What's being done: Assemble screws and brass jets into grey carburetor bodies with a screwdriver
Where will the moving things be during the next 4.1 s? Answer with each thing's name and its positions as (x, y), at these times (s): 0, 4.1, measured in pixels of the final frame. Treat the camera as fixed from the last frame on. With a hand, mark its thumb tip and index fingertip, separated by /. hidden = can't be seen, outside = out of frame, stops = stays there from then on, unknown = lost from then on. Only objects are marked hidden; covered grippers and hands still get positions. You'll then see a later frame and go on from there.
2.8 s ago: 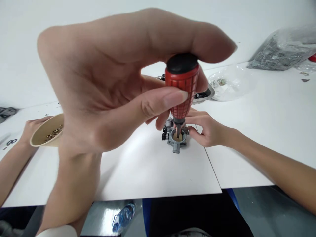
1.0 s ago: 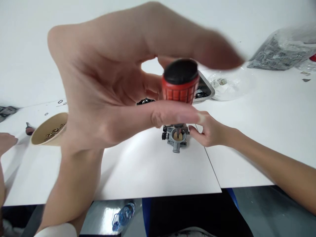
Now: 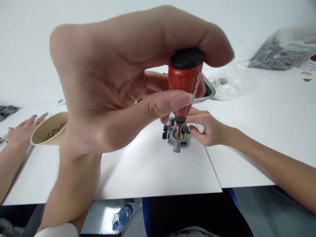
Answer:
right hand: (193, 127)/(183, 134) (178, 127)/(173, 124)

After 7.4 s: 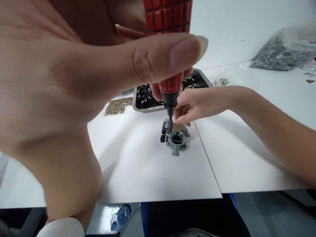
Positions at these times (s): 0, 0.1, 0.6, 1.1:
right hand: (178, 125)/(181, 127) (179, 125)/(182, 125) (180, 121)/(183, 122) (167, 99)/(170, 105)

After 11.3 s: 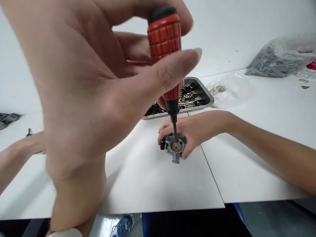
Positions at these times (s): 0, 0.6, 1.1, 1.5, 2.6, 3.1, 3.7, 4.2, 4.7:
red-handled screwdriver: hidden (177, 86) (178, 87) (179, 95) hidden hidden hidden hidden hidden
right hand: (184, 159)/(161, 146) (184, 162)/(157, 147) (183, 163)/(156, 147) (183, 160)/(158, 147) (184, 161)/(159, 149) (184, 159)/(160, 149) (185, 160)/(161, 147) (184, 159)/(159, 148) (188, 149)/(162, 137)

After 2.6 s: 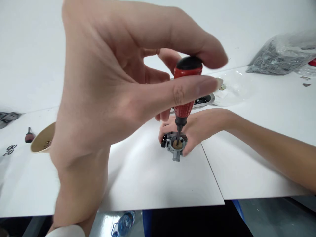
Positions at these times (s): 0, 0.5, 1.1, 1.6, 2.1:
right hand: (186, 155)/(162, 144) (186, 154)/(162, 144) (187, 154)/(163, 142) (186, 153)/(162, 143) (190, 143)/(164, 132)

